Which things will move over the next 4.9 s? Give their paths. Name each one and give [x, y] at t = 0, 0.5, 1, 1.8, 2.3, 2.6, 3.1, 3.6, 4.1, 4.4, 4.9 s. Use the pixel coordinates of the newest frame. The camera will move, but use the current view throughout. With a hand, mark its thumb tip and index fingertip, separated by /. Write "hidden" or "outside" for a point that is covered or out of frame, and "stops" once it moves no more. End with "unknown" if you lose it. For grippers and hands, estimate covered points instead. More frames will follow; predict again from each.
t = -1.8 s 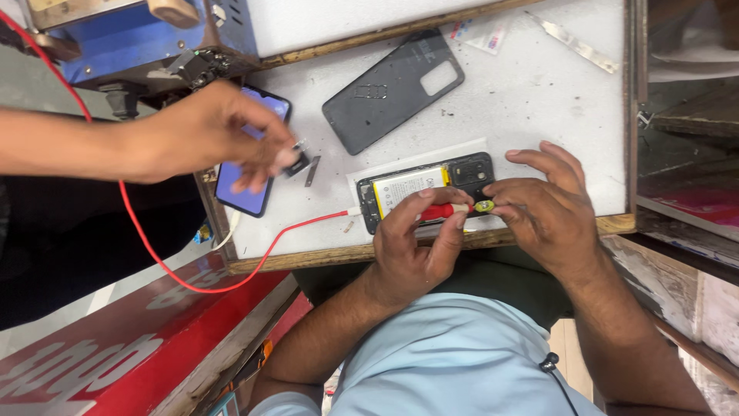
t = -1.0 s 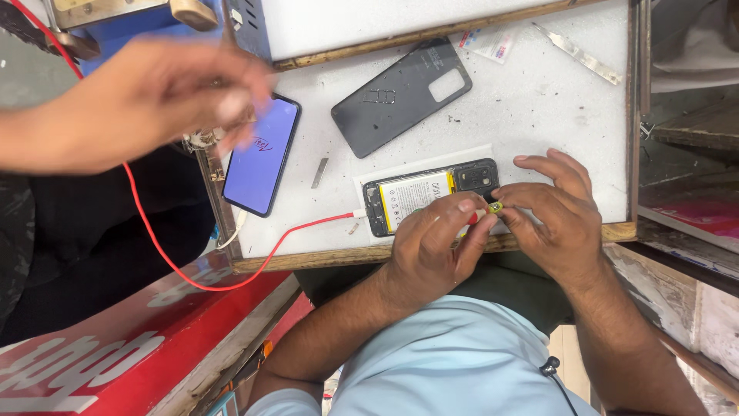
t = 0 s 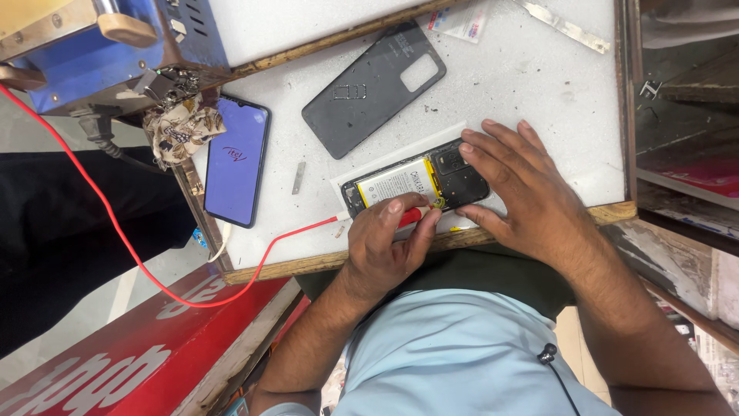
red-handled screwdriver: [411, 216] [407, 210] [403, 207] [460, 215] [449, 206] [459, 224] [468, 227] [467, 221] [385, 99] [383, 106] [437, 148]
left hand: [438, 215]/[397, 200] [436, 207]/[391, 189] [430, 206]/[386, 183] [477, 234]/[496, 225] [465, 227]/[492, 215] [473, 247]/[502, 236] [468, 243]/[511, 236] [475, 240]/[510, 223] [404, 104]/[368, 60] [405, 114]/[365, 74] [455, 159]/[420, 112]
right hand: [461, 219]/[463, 148] [461, 219]/[461, 149] [461, 220]/[461, 157] [474, 210]/[468, 152] [477, 210]/[467, 150] [480, 210]/[469, 150] [469, 211]/[464, 147] [463, 213]/[461, 148] [491, 179]/[506, 123] [502, 171]/[507, 134] [494, 180]/[501, 159]

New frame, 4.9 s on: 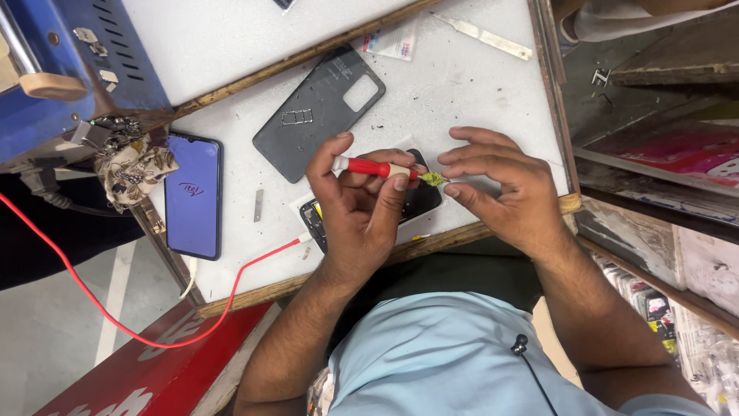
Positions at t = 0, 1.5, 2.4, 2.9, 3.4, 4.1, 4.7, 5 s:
red-handled screwdriver: [378, 170] [433, 146] [394, 184] [399, 189] [414, 192] [381, 175] [403, 164] [403, 165]
left hand: [399, 178]/[355, 138] [451, 184]/[435, 177] [425, 191]/[368, 160] [436, 191]/[379, 164] [448, 194]/[398, 170] [413, 173]/[363, 155] [427, 168]/[391, 142] [426, 168]/[394, 145]
right hand: [443, 191]/[446, 171] [453, 176]/[456, 172] [446, 184]/[457, 175] [447, 181]/[455, 176] [448, 176]/[458, 172] [471, 161]/[476, 166] stops

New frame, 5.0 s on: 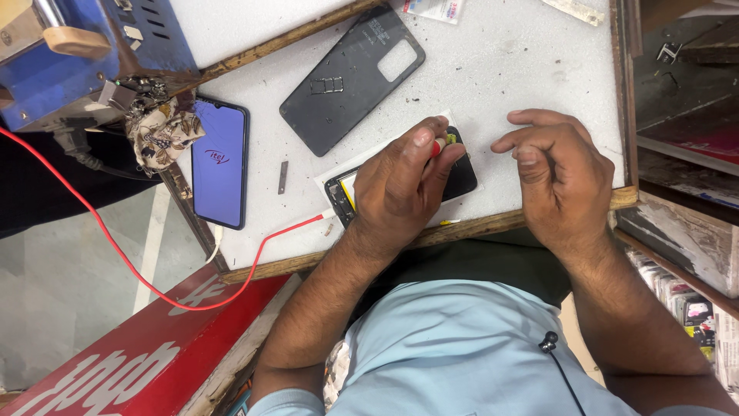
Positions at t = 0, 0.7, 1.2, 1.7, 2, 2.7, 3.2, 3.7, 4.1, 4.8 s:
red-handled screwdriver: [436, 147] [459, 138] [461, 141] [463, 144] [458, 144] [435, 152] [329, 229] [318, 230] [227, 231] [274, 78]
opened phone with exposed battery: [401, 178] [401, 178] [401, 178] [401, 178] [401, 178] [401, 178] [392, 187] [379, 189] stops
left hand: [462, 151]/[429, 125] [471, 160]/[496, 130] [478, 148]/[499, 120] [488, 170]/[513, 145] [484, 157]/[513, 137] [437, 162]/[427, 109] [368, 251]/[331, 196] [330, 235]/[307, 192] [251, 219]/[215, 210] [292, 75]/[249, 52]
right hand: [519, 143]/[520, 151] [474, 175]/[487, 141] [472, 177]/[484, 140] [480, 177]/[483, 144] [478, 179]/[485, 144] [472, 180]/[481, 150] [453, 216]/[457, 160] [459, 213]/[456, 172] [542, 157]/[535, 165] [538, 145]/[533, 141]

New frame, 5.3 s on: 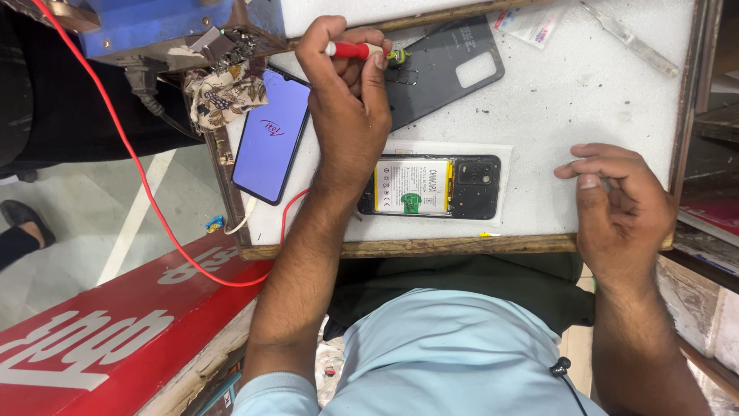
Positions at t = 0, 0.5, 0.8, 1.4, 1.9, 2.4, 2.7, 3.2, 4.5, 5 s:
red-handled screwdriver: [358, 51] [403, 110] [423, 191] [440, 193] [452, 186] [504, 232] [505, 213] [512, 212] [474, 218] [481, 217]
left hand: [375, 55]/[341, 25] [427, 126]/[379, 83] [452, 199]/[411, 158] [466, 201]/[431, 161] [477, 195]/[444, 154] [516, 244]/[534, 234] [519, 239]/[546, 232] [535, 240]/[563, 229] [488, 226]/[476, 198] [494, 223]/[488, 199]
right hand: [587, 172]/[581, 170] [564, 177]/[561, 167] [542, 176]/[542, 168] [525, 186]/[525, 172] [522, 188]/[522, 172] [522, 187]/[522, 171] [516, 197]/[516, 177] [506, 210]/[512, 183] [509, 205]/[506, 183] [510, 204]/[507, 182]

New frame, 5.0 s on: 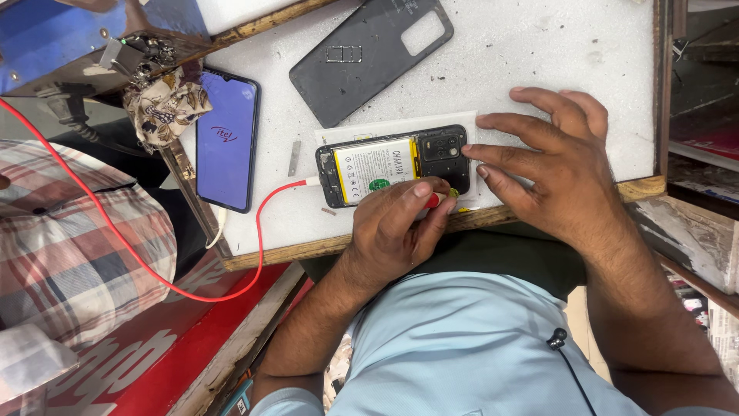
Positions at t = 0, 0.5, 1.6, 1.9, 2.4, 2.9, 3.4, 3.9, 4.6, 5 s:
red-handled screwdriver: [434, 200] [476, 233] [470, 220] [374, 206] [385, 202] [391, 199] [392, 198] [390, 201] [288, 152] [241, 207]
left hand: [455, 203]/[429, 182] [492, 258]/[512, 252] [494, 245]/[525, 240] [383, 207]/[362, 169] [386, 209]/[373, 166] [384, 203]/[376, 160] [387, 204]/[378, 160] [384, 208]/[377, 164] [294, 164]/[285, 131] [252, 211]/[228, 195]
right hand: [476, 178]/[469, 155] [477, 175]/[471, 154] [478, 174]/[469, 154] [478, 178]/[470, 158] [466, 206]/[466, 193] [474, 200]/[478, 189] [468, 192]/[486, 193] [603, 149]/[610, 147] [543, 70]/[541, 47] [490, 38]/[506, 33]

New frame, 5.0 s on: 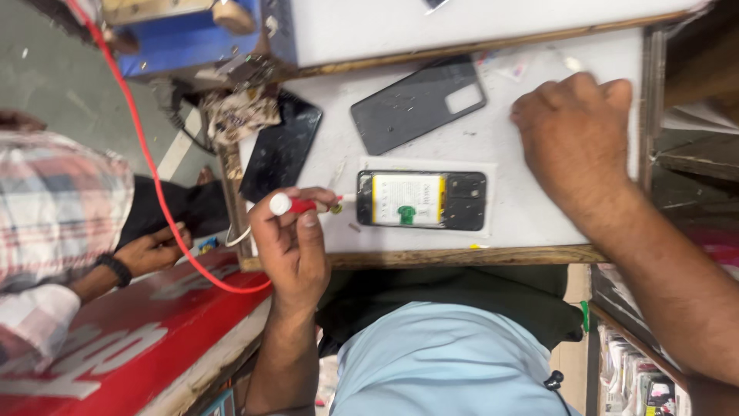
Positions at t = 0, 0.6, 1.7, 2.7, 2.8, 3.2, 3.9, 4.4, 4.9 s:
red-handled screwdriver: [303, 206] [258, 220] [461, 238] [316, 234] [313, 234] [335, 224] hidden hidden hidden
left hand: [311, 212]/[295, 193] [285, 220]/[219, 211] [483, 247]/[455, 223] [350, 223]/[290, 223] [344, 224]/[285, 224] [362, 217]/[319, 213] [364, 230]/[367, 216] [365, 231]/[367, 216] [367, 224]/[375, 207]
right hand: [518, 116]/[530, 116] [554, 199]/[554, 201] [489, 231]/[498, 229] [489, 228]/[497, 211] [494, 228]/[496, 213] [498, 229]/[500, 218] [496, 223]/[496, 220] [489, 222]/[490, 217] [490, 219]/[491, 217]

